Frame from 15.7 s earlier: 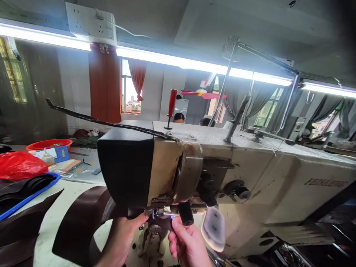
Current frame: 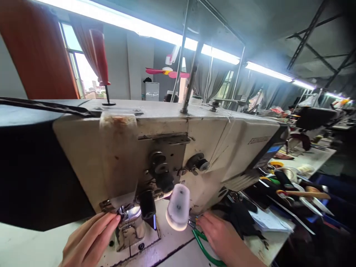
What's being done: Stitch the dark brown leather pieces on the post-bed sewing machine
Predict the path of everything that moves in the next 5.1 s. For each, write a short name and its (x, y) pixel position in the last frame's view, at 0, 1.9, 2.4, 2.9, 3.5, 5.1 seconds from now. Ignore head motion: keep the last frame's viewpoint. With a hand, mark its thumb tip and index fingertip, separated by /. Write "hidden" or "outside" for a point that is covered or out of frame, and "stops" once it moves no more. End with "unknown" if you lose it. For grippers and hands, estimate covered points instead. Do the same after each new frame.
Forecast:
green-handled scissors: (199, 236) hidden hidden (141, 220) (143, 218) (197, 256)
left hand: (108, 225)/(119, 218) (108, 221)/(118, 218) (108, 224)/(118, 219) (109, 223)/(118, 219) (109, 222)/(118, 219) outside

